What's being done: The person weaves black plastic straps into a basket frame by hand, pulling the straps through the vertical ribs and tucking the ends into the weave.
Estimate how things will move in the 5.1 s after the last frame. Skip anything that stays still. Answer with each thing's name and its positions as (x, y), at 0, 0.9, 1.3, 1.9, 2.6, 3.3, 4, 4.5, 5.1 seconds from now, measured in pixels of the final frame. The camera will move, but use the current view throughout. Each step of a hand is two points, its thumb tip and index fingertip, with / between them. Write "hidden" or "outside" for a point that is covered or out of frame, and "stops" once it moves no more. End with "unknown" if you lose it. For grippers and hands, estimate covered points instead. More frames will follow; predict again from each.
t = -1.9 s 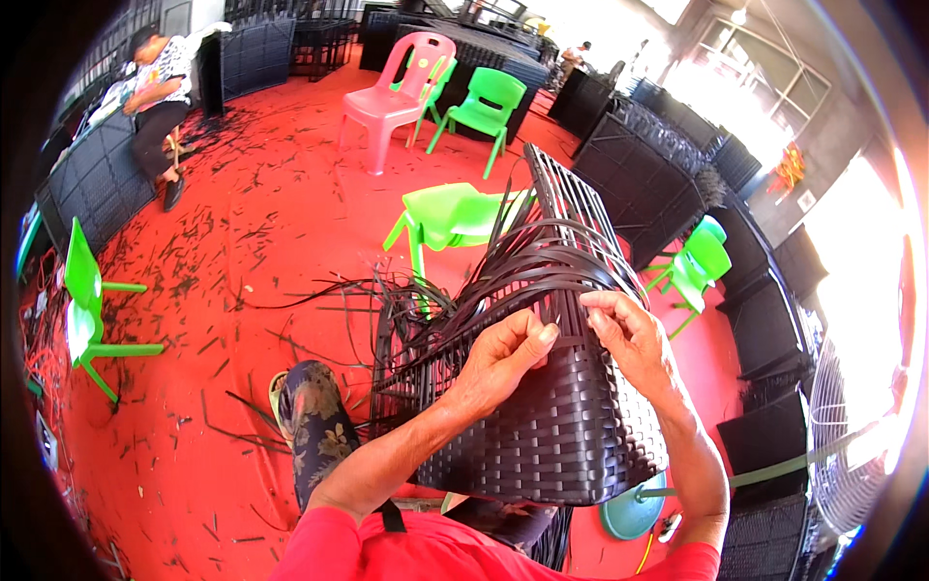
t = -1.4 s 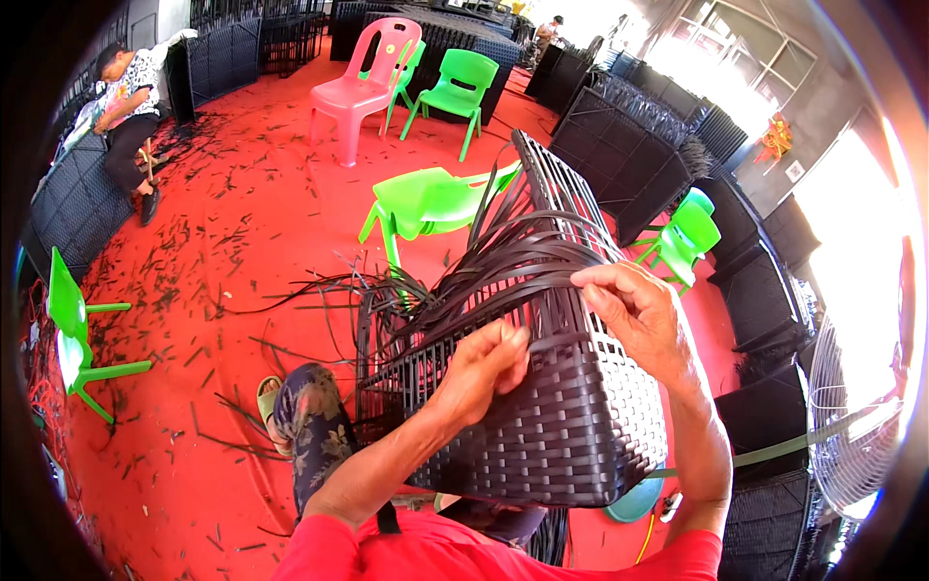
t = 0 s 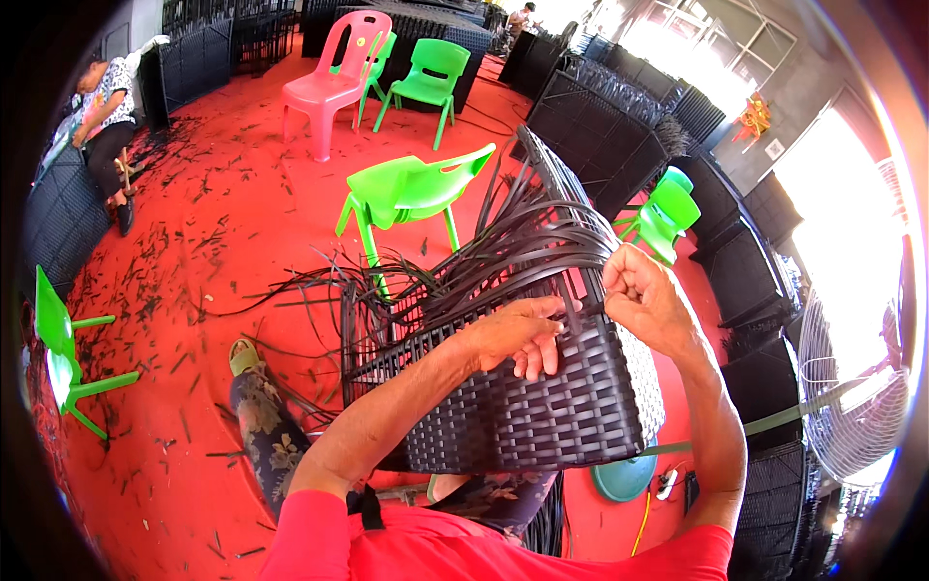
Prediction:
black woven basket frame: (515, 327) (505, 331) (497, 336) (481, 339) (487, 338) (488, 328) (470, 341) stops
black plastic weaving strap: (581, 311) (589, 312) (530, 343) (532, 330) (535, 337) (539, 336) (482, 354) (509, 350) (480, 365)
left hand: (560, 323)/(570, 310) (572, 325)/(574, 330) (511, 350)/(510, 363) (500, 325)/(520, 332) (526, 343)/(544, 327) (533, 344)/(534, 350) (467, 350)/(473, 361) (503, 354)/(510, 355) (464, 368)/(465, 377)
right hand: (608, 296)/(610, 284) (612, 299)/(603, 291) (563, 311)/(558, 299) (543, 324)/(541, 312) (547, 333)/(544, 325) (550, 336)/(543, 321) (502, 351)/(504, 351) (517, 344)/(514, 331) (504, 341)/(501, 334)

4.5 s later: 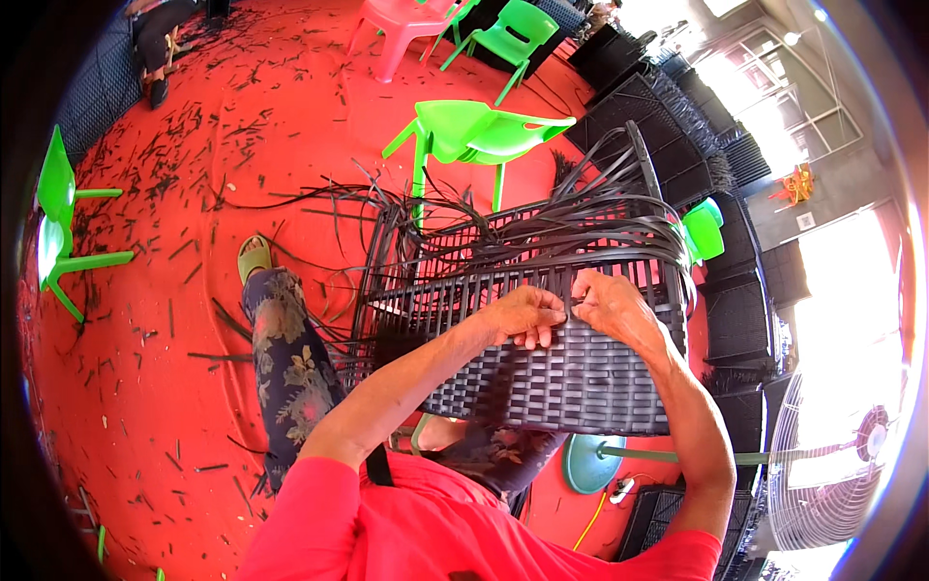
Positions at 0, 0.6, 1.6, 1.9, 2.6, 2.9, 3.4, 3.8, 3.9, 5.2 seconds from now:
black woven basket frame: (534, 293) (528, 299) (526, 303) (523, 305) (514, 301) stops
black plastic weaving strap: (569, 312) (535, 319) (540, 318) (502, 322) (518, 307) (519, 306) (517, 302) (516, 300) (515, 302) (491, 309)
left hand: (560, 314)/(564, 318) (515, 319)/(512, 328) (536, 321)/(531, 325) (481, 320)/(474, 328) (505, 321)/(515, 308) (506, 318)/(516, 304) (506, 316)/(521, 305) (504, 313)/(519, 301) (505, 314)/(519, 302) (474, 307)/(470, 319)
right hand: (581, 309)/(581, 295) (572, 302)/(567, 295) (549, 313)/(547, 302) (534, 308)/(528, 303) (528, 303)/(528, 289) (527, 300)/(532, 284) (524, 298)/(528, 284) (524, 298)/(527, 284) (523, 297)/(524, 285) (512, 296)/(513, 290)

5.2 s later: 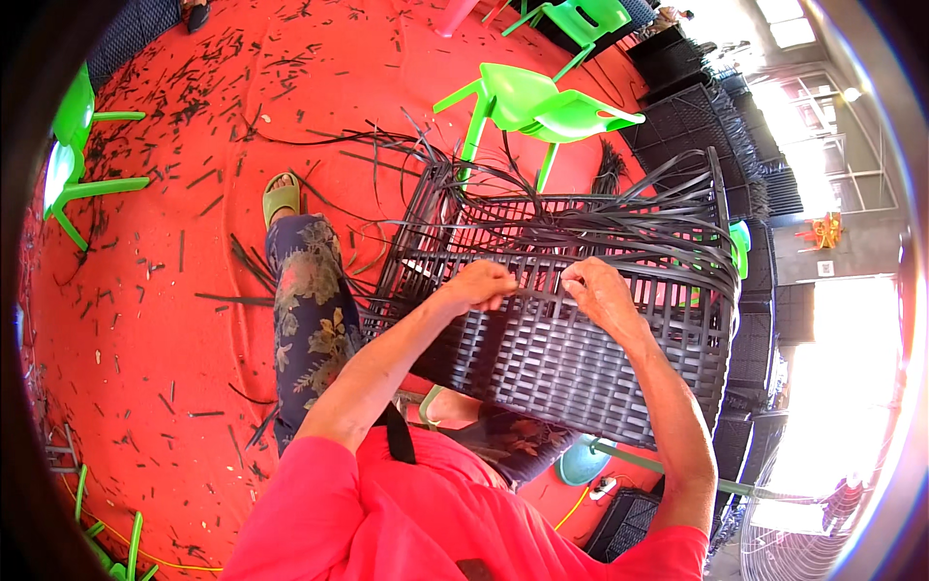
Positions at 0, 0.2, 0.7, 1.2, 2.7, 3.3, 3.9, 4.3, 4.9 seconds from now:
black plastic weaving strap: (540, 295) (517, 299) (534, 291) (505, 300) (482, 295) (479, 295) (476, 297) (457, 291) (390, 257)
left hand: (521, 289)/(514, 300) (503, 294)/(498, 303) (523, 301)/(532, 296) (487, 292)/(481, 300) (466, 294)/(462, 296) (473, 296)/(483, 295) (468, 295)/(469, 297) (437, 277)/(436, 280) (282, 178)/(282, 174)
right hand: (566, 286)/(567, 280) (538, 292)/(534, 289) (546, 296)/(550, 287) (536, 283)/(532, 282) (503, 280)/(506, 280) (485, 297)/(496, 297) (485, 290)/(490, 292) (471, 335)/(479, 321) (495, 384)/(499, 361)

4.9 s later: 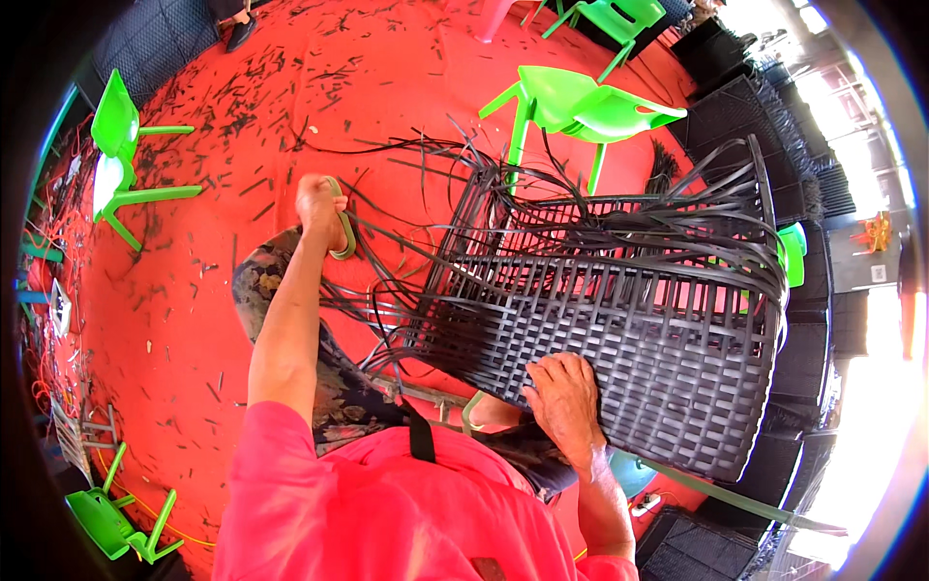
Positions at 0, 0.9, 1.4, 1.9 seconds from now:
black woven basket frame: (601, 296) (611, 298) (621, 300) (665, 309)
black plastic weaving strap: (436, 261) (481, 287) (449, 298) (404, 313)
left hand: (327, 186)/(327, 182) (494, 294)/(490, 291) (452, 308)/(461, 301) (363, 318)/(361, 314)
right hand: (529, 390)/(533, 367) (751, 477)/(774, 454) (736, 445)/(752, 426) (723, 444)/(737, 429)

